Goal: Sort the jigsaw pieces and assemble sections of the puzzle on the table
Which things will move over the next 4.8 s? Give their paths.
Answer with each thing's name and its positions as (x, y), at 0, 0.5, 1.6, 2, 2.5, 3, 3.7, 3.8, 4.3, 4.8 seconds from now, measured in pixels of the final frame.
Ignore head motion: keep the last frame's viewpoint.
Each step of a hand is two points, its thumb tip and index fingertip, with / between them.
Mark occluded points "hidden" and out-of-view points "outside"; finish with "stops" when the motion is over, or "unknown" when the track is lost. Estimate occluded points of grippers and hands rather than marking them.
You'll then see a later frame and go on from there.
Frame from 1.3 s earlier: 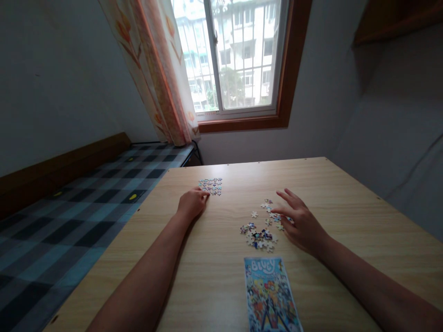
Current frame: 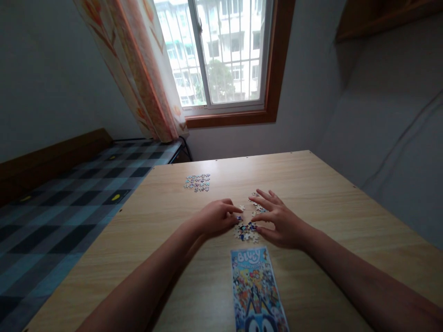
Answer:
purple jigsaw piece: hidden hidden hidden hidden (249, 216) (250, 212) (224, 203) (220, 204) hidden hidden
left hand: (237, 219)/(244, 214) (236, 220)/(241, 218) (236, 219)/(239, 218) (236, 219)/(237, 218) (242, 213)/(243, 214) (248, 215)/(248, 216) (222, 204)/(226, 201) (218, 205)/(223, 200) (220, 204)/(221, 201) (248, 215)/(251, 214)
right hand: (258, 229)/(252, 225) (258, 228)/(254, 226) (258, 226)/(253, 222) (257, 227)/(253, 228) (256, 217)/(257, 217) (259, 212)/(254, 212) (264, 220)/(259, 222) (265, 223)/(258, 224) (262, 229)/(259, 227) (261, 218)/(261, 219)

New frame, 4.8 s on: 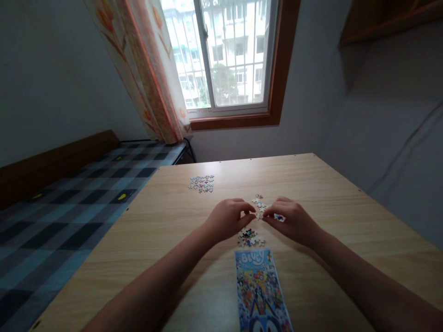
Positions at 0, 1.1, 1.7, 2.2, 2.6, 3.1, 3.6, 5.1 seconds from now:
pale multicolored jigsaw piece: (260, 217) (193, 193) stops
left hand: (252, 216)/(255, 216) (192, 196)/(192, 198) (195, 197)/(197, 199) (197, 200)/(197, 197) (196, 200)/(197, 199) (197, 200)/(197, 198) (197, 200)/(197, 198) (223, 215)/(228, 211)
right hand: (265, 219)/(265, 221) (270, 210)/(269, 213) (269, 212)/(267, 214) (269, 213)/(267, 215) (268, 214)/(266, 216) (268, 214)/(266, 216) (268, 214)/(265, 217) (255, 225)/(247, 218)

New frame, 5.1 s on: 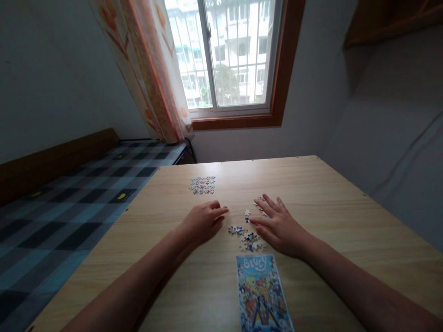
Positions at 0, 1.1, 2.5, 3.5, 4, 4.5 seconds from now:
purple jigsaw piece: (226, 208) (226, 208) (226, 208) (225, 207) (211, 197) (211, 196)
blue and white jigsaw piece: (248, 220) (193, 208) (190, 195) stops
left hand: (224, 218)/(230, 213) (190, 209)/(195, 211) (190, 195)/(191, 194) (218, 216)/(226, 212) (210, 206)/(211, 207) (211, 204)/(212, 204)
right hand: (257, 228)/(249, 222) (265, 220)/(256, 217) (265, 220)/(257, 218) (268, 218)/(261, 218) (268, 218)/(261, 217) (276, 210)/(270, 210)

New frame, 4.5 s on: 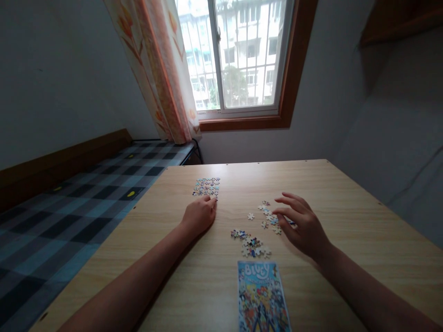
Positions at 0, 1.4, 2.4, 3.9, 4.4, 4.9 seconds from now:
left hand: (215, 206)/(216, 205) (233, 234)/(236, 232) (235, 232)/(239, 226) (242, 238)/(247, 238) (241, 237)/(245, 236) (236, 231)/(236, 232)
right hand: (280, 215)/(274, 215) (264, 239)/(257, 237) (266, 229)/(258, 229) (258, 238)/(249, 231) (259, 233)/(252, 228) (262, 229)/(256, 227)

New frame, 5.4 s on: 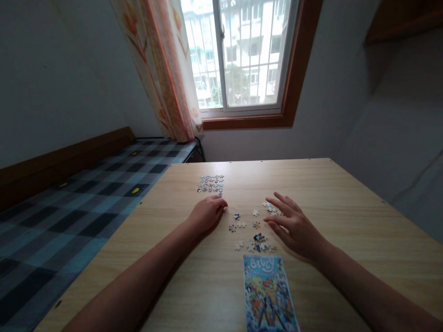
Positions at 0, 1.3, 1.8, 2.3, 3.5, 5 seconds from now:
green patterned jigsaw piece: (262, 236) (265, 226) (259, 222) (220, 191) (214, 195) (216, 195)
pinkish jigsaw piece: (225, 207) hidden hidden (224, 211) (224, 211) (208, 198)
left hand: (222, 207)/(226, 209) (229, 204)/(227, 207) (258, 224)/(257, 221) (220, 192)/(222, 192) (212, 200)/(214, 199) (208, 199)/(207, 202)
right hand: (271, 223)/(265, 223) (266, 228)/(268, 229) (262, 226)/(265, 224) (275, 220)/(275, 222) (276, 223)/(275, 225) (277, 223)/(276, 226)

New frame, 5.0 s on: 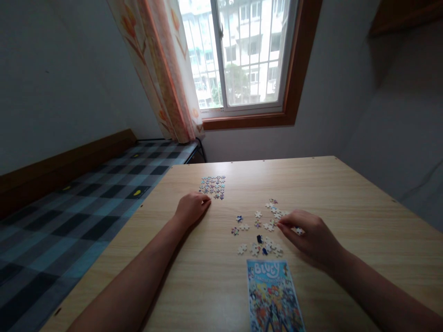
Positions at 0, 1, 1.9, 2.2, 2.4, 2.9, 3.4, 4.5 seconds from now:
dark navy jigsaw piece: (260, 239) (260, 239) (259, 237) (253, 230) (250, 233) (238, 237) hidden (206, 196)
left hand: (209, 200)/(208, 203) (210, 198)/(211, 200) (235, 225)/(221, 228) (236, 221)/(224, 227) (243, 228)/(242, 231) (236, 240)/(239, 244) (198, 224)/(201, 226) (201, 199)/(206, 198)
right hand: (282, 225)/(280, 228) (280, 225)/(279, 228) (269, 242)/(260, 240) (263, 247)/(253, 235) (265, 242)/(252, 227) (282, 222)/(271, 217) stops

